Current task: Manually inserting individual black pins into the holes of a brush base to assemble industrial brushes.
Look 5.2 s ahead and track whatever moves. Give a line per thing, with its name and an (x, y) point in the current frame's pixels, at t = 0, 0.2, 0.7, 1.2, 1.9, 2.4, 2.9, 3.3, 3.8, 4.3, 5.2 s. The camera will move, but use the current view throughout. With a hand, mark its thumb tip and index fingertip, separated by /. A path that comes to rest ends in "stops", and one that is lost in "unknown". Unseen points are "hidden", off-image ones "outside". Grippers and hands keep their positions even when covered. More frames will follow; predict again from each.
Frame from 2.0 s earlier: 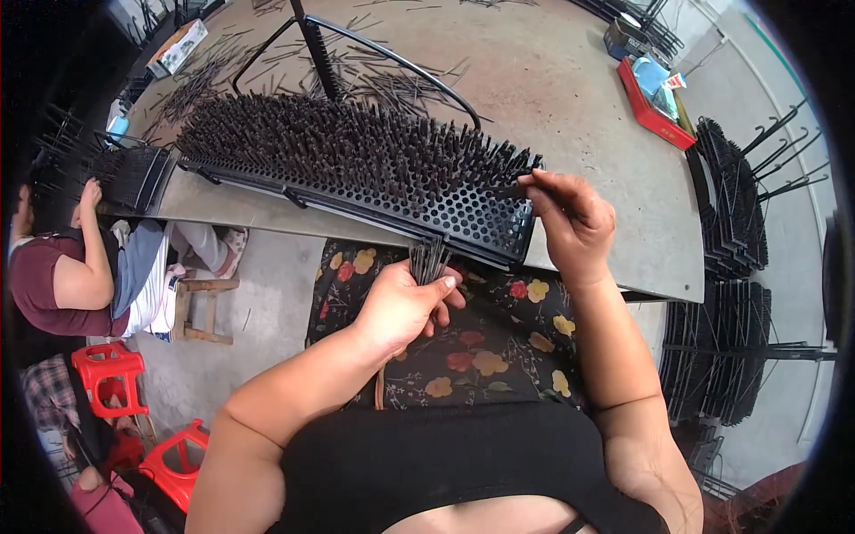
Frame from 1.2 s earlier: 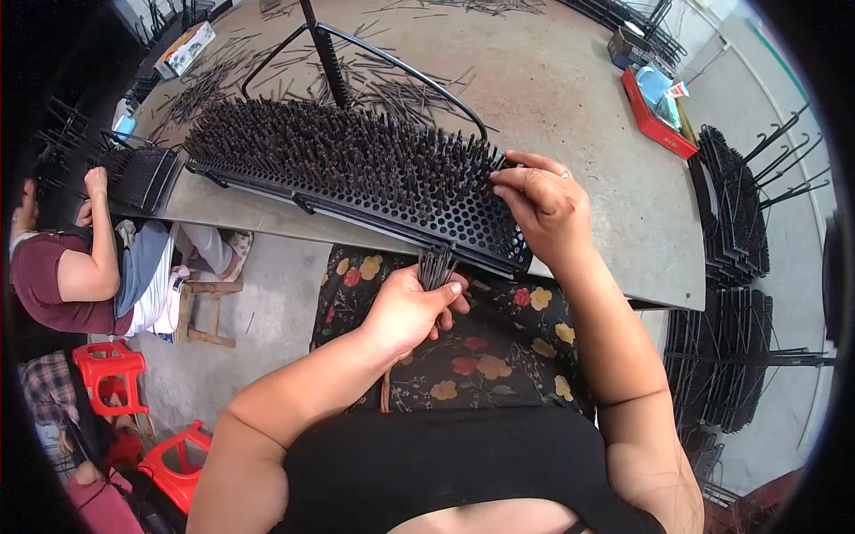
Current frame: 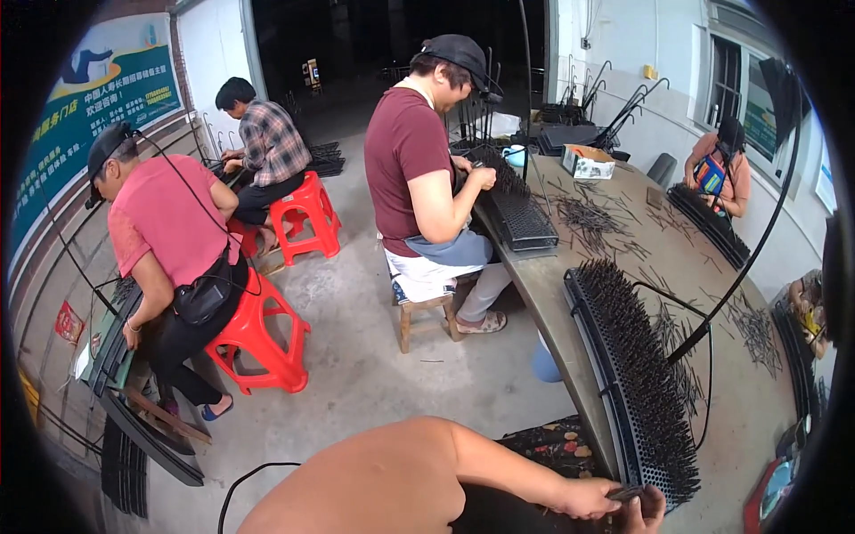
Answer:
bundle of black pins: (623, 494) (620, 500) (617, 492) (615, 496) (612, 493) (617, 498) (615, 495) (612, 482) stops
single black pin: hidden hidden (620, 512) (677, 502) hidden hidden hidden hidden hidden hidden hidden
single black pin: hidden hidden hidden hidden hidden hidden hidden (654, 492) (678, 480) hidden hidden
right hand: (636, 497)/(639, 489) (628, 508)/(633, 503) (640, 509)/(646, 503) (687, 508)/(692, 505) (679, 500)/(686, 491) (688, 509)/(701, 508) (673, 507)/(683, 502) (677, 493)/(685, 488) (683, 493)/(689, 490) (683, 476)/(690, 471) (674, 490)/(684, 478)

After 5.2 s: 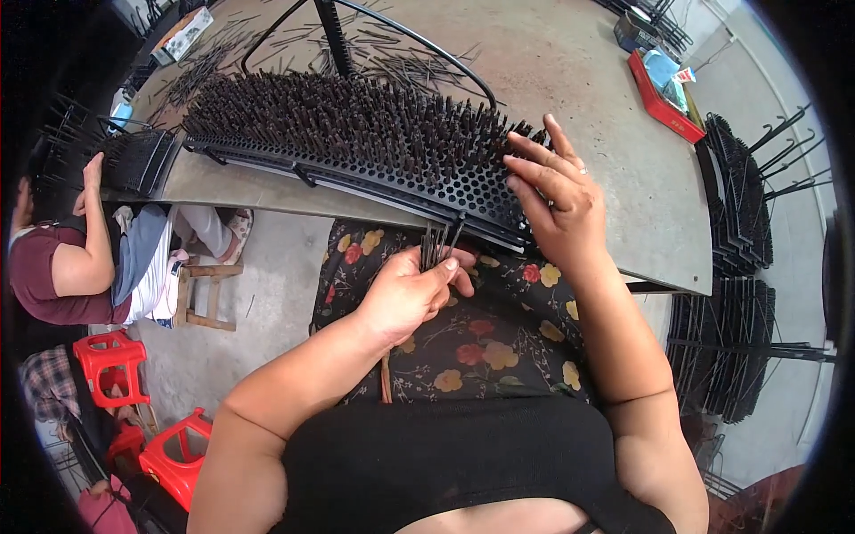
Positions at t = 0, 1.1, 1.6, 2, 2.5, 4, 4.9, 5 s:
bundle of black pins: (433, 250) (448, 256) (456, 248) (464, 255) (468, 256) (445, 254) hidden hidden
left hand: (455, 260)/(468, 262) (460, 265)/(471, 263) (465, 265)/(477, 264) (470, 276)/(482, 270) (471, 275)/(489, 272) (456, 264)/(471, 264) (467, 279)/(468, 256) (467, 276)/(467, 253)
right hand: (518, 179)/(512, 157) (523, 178)/(525, 166) (495, 241)/(497, 217) (561, 176)/(573, 165) (506, 237)/(512, 209) (512, 156)/(519, 149) (518, 162)/(523, 156) (510, 165)/(513, 157)

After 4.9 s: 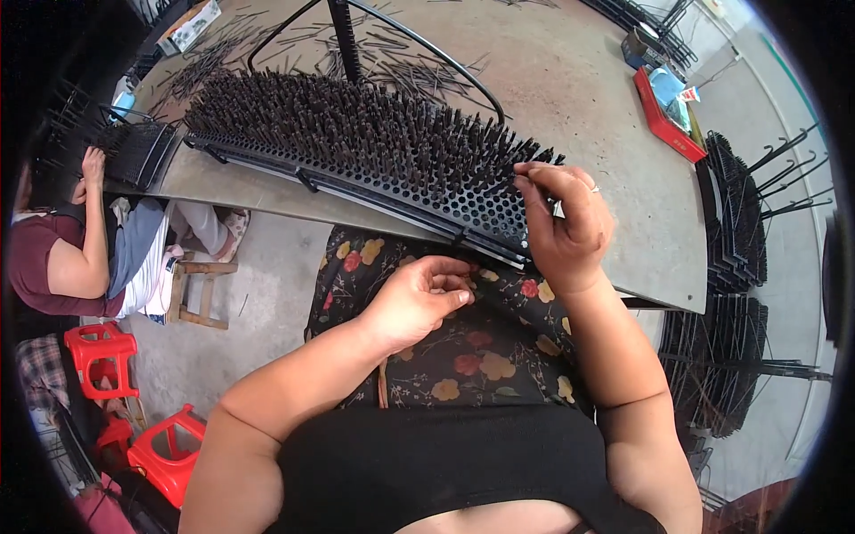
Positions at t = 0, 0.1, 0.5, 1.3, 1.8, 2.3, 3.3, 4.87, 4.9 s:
bundle of black pins: hidden hidden hidden (403, 91) (413, 83) (503, 54) (548, 42) (463, 326) (464, 325)
left hand: (467, 292)/(469, 269) (467, 290)/(468, 266) (376, 284)/(370, 258) (365, 278)/(347, 250) (362, 278)/(346, 263) (360, 276)/(345, 257) (352, 251)/(343, 244) (398, 261)/(428, 284) (395, 267)/(426, 289)
right hand: (527, 180)/(533, 175) (518, 183)/(523, 175) (549, 112)/(556, 95) (396, 114)/(419, 76) (429, 93)/(436, 87) (480, 57)/(491, 45) (528, 10)/(537, 24) (440, 328)/(434, 321) (445, 322)/(438, 315)

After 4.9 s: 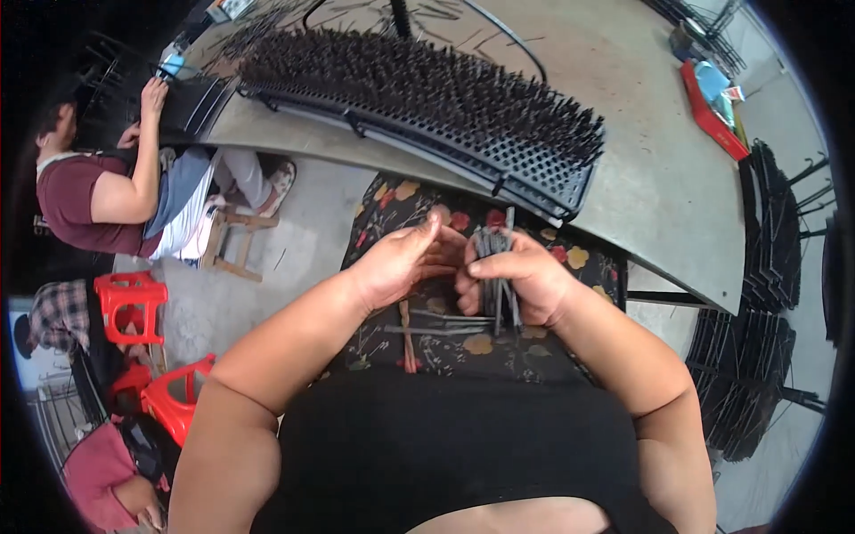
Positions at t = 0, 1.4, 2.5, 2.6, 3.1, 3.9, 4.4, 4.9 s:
bundle of black pins: (494, 270) (464, 252) (361, 243) (376, 236) (429, 182) (428, 225) (363, 250) (332, 229)
left hand: (432, 207)/(461, 237) (315, 206)/(347, 216) (336, 203)/(349, 217) (341, 207)/(351, 218) (383, 205)/(385, 207) (459, 237)/(466, 208) (379, 245)/(385, 245) (325, 200)/(330, 208)
right hand: (475, 263)/(469, 257) (454, 262)/(439, 246) (381, 271)/(374, 252) (387, 265)/(377, 241) (432, 169)/(436, 170) (457, 260)/(478, 164) (599, 243)/(610, 227) (628, 204)/(637, 182)

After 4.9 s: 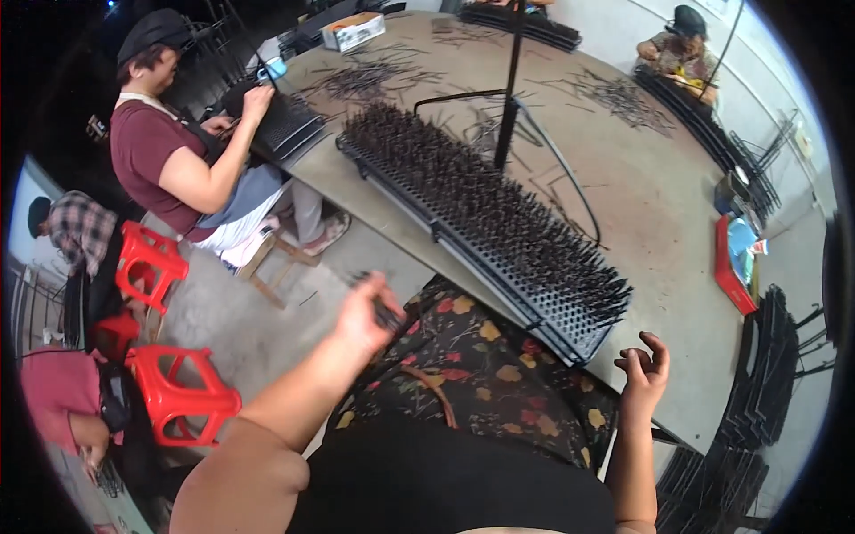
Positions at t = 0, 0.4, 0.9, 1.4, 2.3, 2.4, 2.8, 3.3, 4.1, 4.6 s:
bundle of black pins: (379, 307) (403, 332) (428, 306) (502, 343) (498, 347) (498, 349) (487, 365) (510, 330) (511, 338) (515, 343)
single black pin: hidden hidden hidden hidden hidden hidden hidden hidden (535, 340) (567, 338)
left hand: (382, 280)/(383, 289) (420, 330)/(419, 324) (449, 314)/(452, 310) (520, 364)/(518, 363) (513, 368)/(518, 362) (515, 370)/(520, 365) (493, 386)/(500, 382) (527, 351)/(527, 349) (525, 358)/(524, 356) (528, 364)/(533, 361)
right hand: (629, 352)/(642, 336) (596, 365)/(619, 345) (595, 360)/(622, 341) (567, 337)/(582, 317) (528, 357)/(536, 349) (532, 357)/(538, 354) (618, 307)/(640, 290) (589, 314)/(594, 304) (605, 312)/(612, 306) (591, 330)/(606, 316)

